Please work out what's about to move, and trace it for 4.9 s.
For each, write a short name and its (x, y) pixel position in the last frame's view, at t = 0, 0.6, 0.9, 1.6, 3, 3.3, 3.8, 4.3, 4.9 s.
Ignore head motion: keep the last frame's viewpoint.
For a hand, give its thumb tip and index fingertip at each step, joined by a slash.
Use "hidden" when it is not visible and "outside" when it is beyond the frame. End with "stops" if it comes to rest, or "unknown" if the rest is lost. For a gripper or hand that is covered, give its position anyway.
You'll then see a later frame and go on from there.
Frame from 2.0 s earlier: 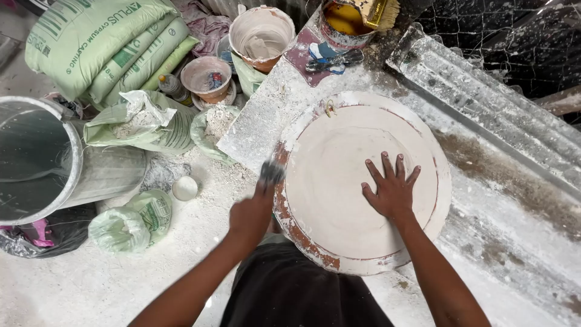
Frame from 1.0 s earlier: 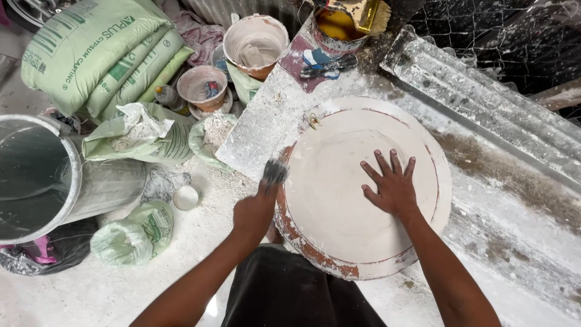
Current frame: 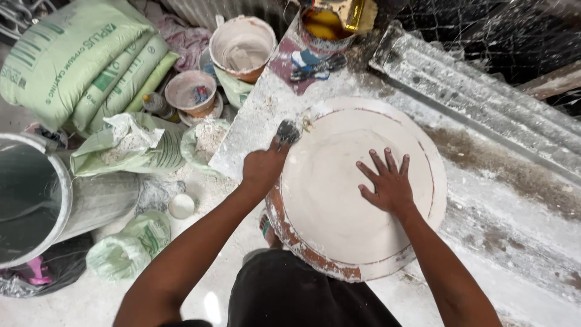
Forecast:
metal putty scraper: (285, 138) (260, 196) (269, 162) (262, 183) (264, 180) (259, 200) (264, 201) (262, 209) (262, 207)
left hand: (273, 159)/(281, 144) (247, 223)/(261, 200) (262, 188)/(267, 168) (256, 204)/(263, 182) (252, 212)/(261, 187) (255, 233)/(257, 208) (261, 231)/(265, 206) (260, 234)/(262, 210) (257, 238)/(262, 214)
right hand: (361, 187)/(359, 163) (362, 186)/(360, 162) (362, 187)/(359, 163) (361, 187)/(356, 163) (314, 145)/(318, 148) (305, 171)/(310, 175) (303, 183)/(326, 162) (302, 187)/(318, 168) (302, 202)/(309, 183)

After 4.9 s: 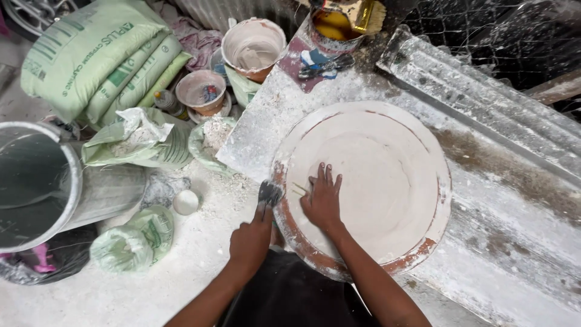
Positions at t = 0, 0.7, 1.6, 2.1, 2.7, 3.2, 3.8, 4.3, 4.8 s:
metal putty scraper: (268, 198) (277, 170) (290, 144) (284, 176) (281, 160) (294, 144) (278, 178) (274, 168) (278, 155)
left hand: (262, 228)/(267, 205) (266, 192)/(273, 179) (283, 159)/(286, 156) (278, 204)/(281, 185) (272, 181)/(278, 168) (287, 162)/(292, 153) (271, 202)/(274, 185) (270, 193)/(272, 178) (272, 173)/(274, 165)
right hand: (306, 195)/(313, 178) (307, 192)/(315, 176) (310, 200)/(315, 184) (312, 213)/(312, 186) (313, 213)/(312, 187) (317, 220)/(311, 194) (325, 230)/(313, 206) stops

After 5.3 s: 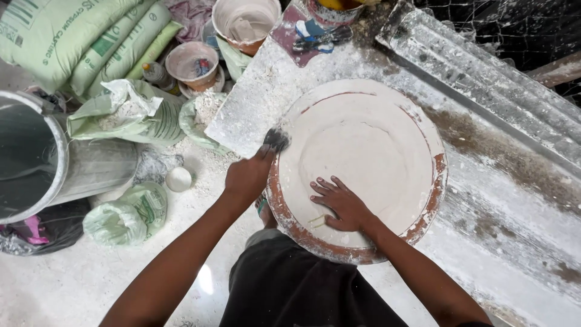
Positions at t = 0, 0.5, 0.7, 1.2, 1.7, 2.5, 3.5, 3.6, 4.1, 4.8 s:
metal putty scraper: (273, 144) (276, 158) (274, 163) (278, 152) (283, 129) (264, 167) (266, 168) (270, 170) (263, 181) (276, 131)
left hand: (262, 170)/(268, 155) (267, 194)/(273, 164) (266, 195)/(270, 171) (269, 179)/(274, 164) (273, 152)/(277, 143) (254, 195)/(262, 174) (259, 198)/(267, 174) (258, 199)/(267, 175) (256, 212)/(260, 189) (268, 150)/(270, 146)
right hand: (327, 217)/(311, 196) (335, 223)/(317, 204) (337, 226)/(318, 207) (329, 183)/(325, 162) (333, 150)/(345, 126) (333, 151)/(342, 127) (332, 158)/(331, 134) (332, 159)/(330, 135) (332, 160)/(328, 137) (329, 158)/(325, 136)

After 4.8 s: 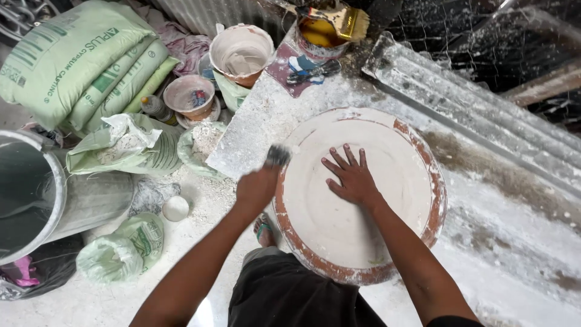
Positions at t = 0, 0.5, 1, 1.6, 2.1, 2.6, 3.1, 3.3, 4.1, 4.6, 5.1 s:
metal putty scraper: (275, 160) (285, 160) (286, 171) (301, 156) (272, 223) (269, 213) (274, 198) (282, 168) (286, 164) (289, 155) (310, 141)
left hand: (268, 178)/(269, 174) (273, 182)/(282, 166) (278, 195)/(281, 186) (293, 173)/(296, 170) (266, 252)/(271, 230) (271, 236)/(269, 215) (267, 226)/(271, 204) (272, 193)/(275, 180) (277, 190)/(278, 185) (279, 177)/(283, 170) (299, 155)/(302, 153)
right hand: (326, 183)/(321, 162) (416, 220)/(440, 215) (424, 190)/(438, 180) (422, 181)/(430, 168) (424, 185)/(435, 174) (424, 185)/(435, 174) (425, 186)/(436, 176) (427, 188)/(438, 177) (422, 177)/(430, 164) stops

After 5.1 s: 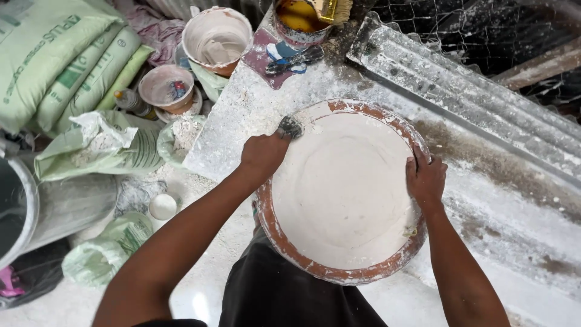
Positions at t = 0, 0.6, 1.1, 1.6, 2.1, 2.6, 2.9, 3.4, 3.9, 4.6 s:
metal putty scraper: (288, 131) (277, 136) (267, 146) (267, 153) (281, 148) (311, 130) (335, 122) (272, 156) (283, 138) (275, 152)
left hand: (276, 147)/(280, 144) (256, 157)/(267, 144) (249, 166)/(259, 154) (249, 175)/(262, 159) (265, 168)/(276, 155) (297, 142)/(301, 139) (321, 133)/(324, 133) (259, 186)/(268, 165) (269, 163)/(275, 155) (264, 167)/(268, 162)
right hand: (409, 157)/(415, 143) (406, 198)/(431, 195) (402, 166)/(423, 150) (404, 152)/(419, 139) (404, 148)/(418, 134) (404, 150)/(418, 135) (403, 150)/(415, 133) (403, 149)/(416, 134) (405, 150)/(418, 136) (405, 154)/(419, 140)

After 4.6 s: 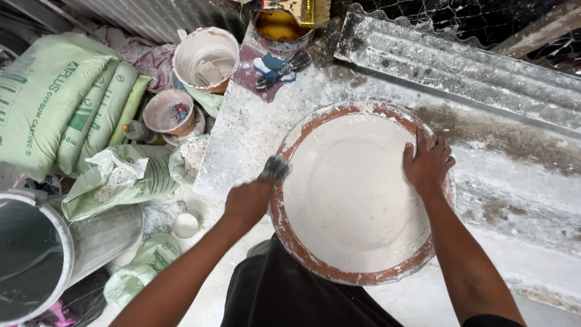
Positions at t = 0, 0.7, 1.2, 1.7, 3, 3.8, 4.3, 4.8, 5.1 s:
metal putty scraper: (274, 171) (290, 150) (285, 160) (292, 145) (257, 201) (275, 213) (275, 221) (274, 191) (275, 192)
left hand: (265, 188)/(269, 181) (279, 174)/(282, 170) (274, 179)/(278, 172) (277, 165)/(281, 157) (255, 236)/(254, 212) (269, 248)/(272, 225) (276, 256)/(274, 233) (275, 217)/(270, 202) (274, 218)/(271, 201)
right hand: (408, 144)/(421, 126) (408, 143)/(421, 125) (408, 143)/(422, 126) (408, 143)/(422, 124) (436, 192)/(453, 187) (431, 202)/(450, 198) (435, 203)/(455, 201) (434, 206)/(452, 203) (432, 205)/(450, 203)

